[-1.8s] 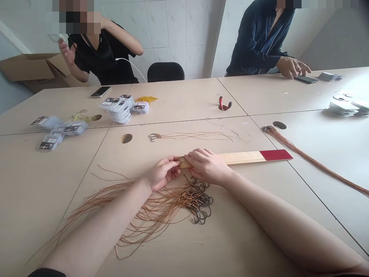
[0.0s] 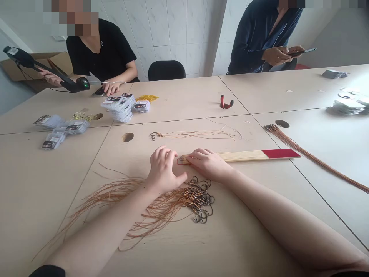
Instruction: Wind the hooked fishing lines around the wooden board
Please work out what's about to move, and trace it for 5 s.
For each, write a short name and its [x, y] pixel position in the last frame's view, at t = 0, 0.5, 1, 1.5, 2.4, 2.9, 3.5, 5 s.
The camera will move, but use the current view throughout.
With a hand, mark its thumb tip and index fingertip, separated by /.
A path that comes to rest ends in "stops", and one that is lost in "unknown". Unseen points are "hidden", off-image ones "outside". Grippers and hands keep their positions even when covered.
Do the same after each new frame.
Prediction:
single hooked fishing line: hidden hidden hidden hidden hidden [229, 157] [230, 156] [193, 135]
left hand: [185, 172]/[179, 157] [178, 162]/[180, 160] [180, 164]/[183, 162] [180, 164]/[182, 162] [177, 163]/[180, 165] [178, 163]/[180, 165] [177, 161]/[178, 163] [151, 137]/[150, 139]
right hand: [193, 164]/[189, 162] [191, 168]/[189, 164] [191, 168]/[189, 165] [193, 166]/[189, 165] [192, 167]/[188, 166] [192, 167]/[186, 166] [197, 161]/[190, 160] [234, 131]/[230, 126]

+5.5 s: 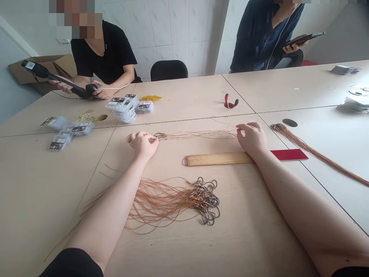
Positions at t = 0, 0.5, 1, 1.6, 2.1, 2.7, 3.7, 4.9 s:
left hand: [157, 139]/[156, 141] [161, 142]/[160, 142] [166, 146]/[162, 139] [161, 141]/[158, 139] stops
right hand: [240, 131]/[236, 127] [238, 133]/[234, 131] [237, 134]/[234, 132] [237, 134]/[234, 133] [237, 134]/[233, 133] [236, 134]/[233, 134] [236, 134]/[233, 134] [208, 128]/[202, 124]

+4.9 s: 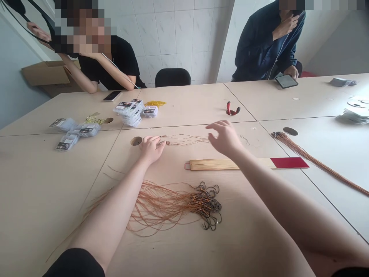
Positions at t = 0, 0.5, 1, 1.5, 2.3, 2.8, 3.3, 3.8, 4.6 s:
left hand: [164, 142]/[162, 140] [164, 143]/[163, 141] [152, 144]/[157, 138] [156, 145]/[160, 142] [161, 144]/[161, 143] [161, 143]/[163, 140] [160, 146]/[164, 144] stops
right hand: [211, 134]/[205, 129] [167, 137]/[167, 137] [170, 136]/[171, 139] [171, 142]/[170, 145] stops

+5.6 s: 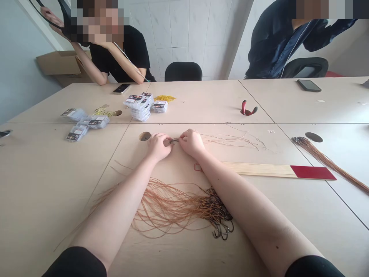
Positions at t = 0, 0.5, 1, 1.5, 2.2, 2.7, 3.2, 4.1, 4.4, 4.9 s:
right hand: [182, 138]/[180, 140] [181, 139]/[180, 141] [179, 142]/[178, 140] [180, 141]/[178, 143] [180, 140]/[178, 142] [180, 140]/[179, 142] [180, 139]/[178, 141] [178, 140]/[176, 141] [179, 146]/[180, 147] [181, 141]/[180, 145]

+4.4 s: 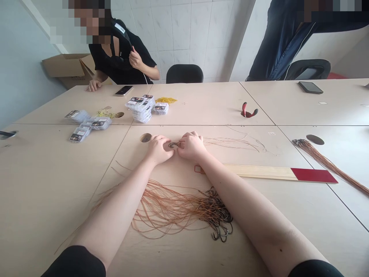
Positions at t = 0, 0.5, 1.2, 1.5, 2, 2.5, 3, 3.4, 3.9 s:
right hand: [180, 147]/[181, 148] [181, 143]/[180, 146] [181, 141]/[180, 143] [181, 141]/[180, 144] [181, 142]/[182, 143] [184, 145]/[180, 143] [182, 141]/[180, 141] stops

